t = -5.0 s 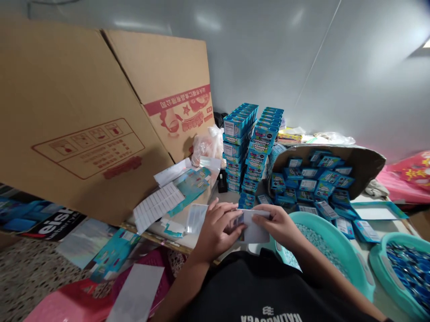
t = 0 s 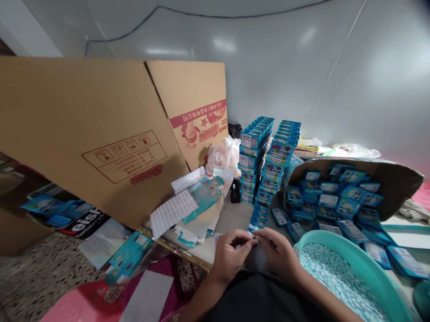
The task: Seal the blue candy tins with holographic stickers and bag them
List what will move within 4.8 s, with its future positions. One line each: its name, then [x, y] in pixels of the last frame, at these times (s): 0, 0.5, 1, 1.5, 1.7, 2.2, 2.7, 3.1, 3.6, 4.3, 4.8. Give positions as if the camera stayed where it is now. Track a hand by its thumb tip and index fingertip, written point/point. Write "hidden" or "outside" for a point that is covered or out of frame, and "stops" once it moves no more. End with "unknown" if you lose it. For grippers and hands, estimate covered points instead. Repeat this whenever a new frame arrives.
holographic sticker sheet with white backing: [255, 255] [255, 257] [257, 255] [254, 254] [253, 255] [249, 256] [257, 254] [268, 262] [255, 253] [260, 241] [276, 246]
small holographic sticker scrap: [254, 236] [255, 237] [253, 233] [247, 235] [247, 235] [251, 234] [256, 235] [262, 241] [236, 242] [212, 243] [212, 243]
left hand: [252, 241]/[252, 241] [249, 239]/[254, 240] [244, 240]/[247, 239] [245, 234]/[247, 234] [246, 232]/[249, 230] [252, 234]/[249, 231] [255, 232]/[252, 230] [266, 247]/[265, 246] [231, 229]/[233, 234] [255, 241]/[246, 213] [262, 239]/[264, 228]
right hand: [256, 236]/[251, 237] [256, 235]/[250, 236] [261, 232]/[255, 233] [256, 242]/[246, 239] [255, 242]/[245, 241] [250, 247]/[244, 252] [260, 237]/[255, 233] [263, 241]/[262, 243] [269, 239]/[266, 238] [272, 223]/[269, 223] [292, 223]/[286, 222]

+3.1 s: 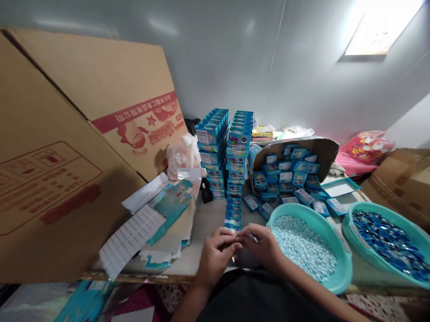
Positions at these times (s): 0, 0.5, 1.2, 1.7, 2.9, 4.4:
holographic sticker sheet with white backing: [245, 256] [233, 250] [234, 238] [250, 237] [254, 233] [279, 237]
small holographic sticker scrap: [237, 237] [215, 246] [190, 255] stops
left hand: [240, 243]/[240, 241] [205, 234]/[209, 239] [230, 239]/[217, 214] [236, 236]/[237, 223] [247, 254]/[247, 252] [224, 210]/[221, 212]
right hand: [238, 237]/[237, 239] [243, 232]/[241, 231] [243, 217]/[240, 217] [260, 211]/[255, 210] [270, 208]/[266, 207] [232, 212]/[233, 213]

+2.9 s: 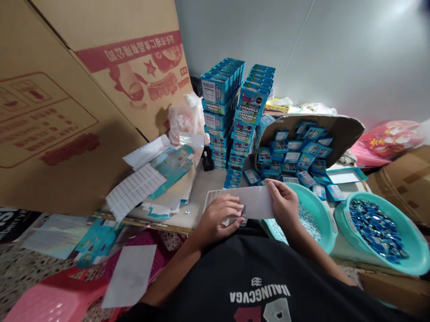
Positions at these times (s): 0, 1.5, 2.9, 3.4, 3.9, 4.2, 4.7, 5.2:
holographic sticker sheet with white backing: [250, 203] [272, 210] [276, 221] [261, 215] [253, 223] [258, 218] [254, 215] [265, 194]
left hand: [241, 220]/[241, 218] [223, 180]/[219, 181] [216, 205]/[218, 203] [253, 216]/[258, 209] [244, 216]/[249, 205] [236, 214]/[243, 207] [239, 216]/[244, 211] [231, 189]/[222, 187]
right hand: [271, 182]/[267, 181] [230, 183]/[230, 184] [267, 215]/[270, 214] [258, 211]/[256, 215] [251, 212]/[250, 220] [249, 203]/[247, 209] [249, 205]/[245, 209] [276, 195]/[273, 197]

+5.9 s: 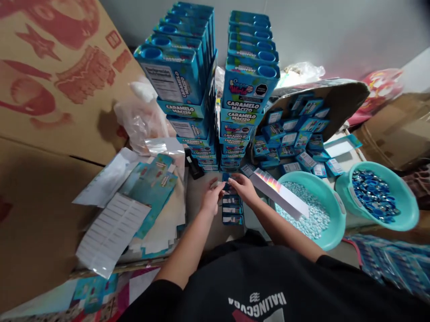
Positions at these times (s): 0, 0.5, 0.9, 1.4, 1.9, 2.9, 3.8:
holographic sticker sheet with white backing: [277, 191] [272, 185] [273, 185] [274, 185] [274, 186] [280, 213] [261, 200]
right hand: [228, 179]/[229, 176] [227, 183]/[227, 184] [230, 182]/[228, 180] [232, 184]/[235, 180] [237, 182]/[238, 180] [266, 208]/[259, 205] [280, 197]/[273, 198]

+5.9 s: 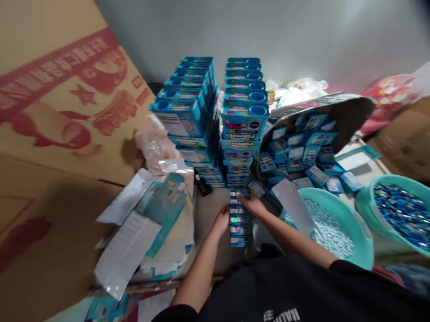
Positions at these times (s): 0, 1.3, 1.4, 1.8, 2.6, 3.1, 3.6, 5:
left hand: [228, 207]/[232, 206] outside outside [176, 301]/[160, 309] [166, 315]/[167, 311] [165, 317]/[168, 311] [178, 299]/[171, 304] unknown
right hand: [240, 194]/[245, 193] [213, 280]/[203, 262] [211, 280]/[201, 263] [212, 281]/[202, 260] [211, 280]/[199, 263] [211, 280]/[199, 263] [210, 282]/[199, 262] [205, 293]/[203, 276]

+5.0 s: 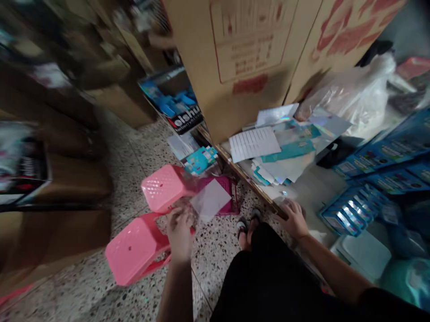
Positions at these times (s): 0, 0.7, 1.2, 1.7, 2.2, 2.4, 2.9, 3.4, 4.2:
clear plastic bag: hidden [195, 203] [268, 229] [296, 249] [300, 212] [312, 207] [331, 187] [384, 230] [363, 259]
right hand: [276, 212]/[278, 203] [244, 207]/[235, 205] unknown

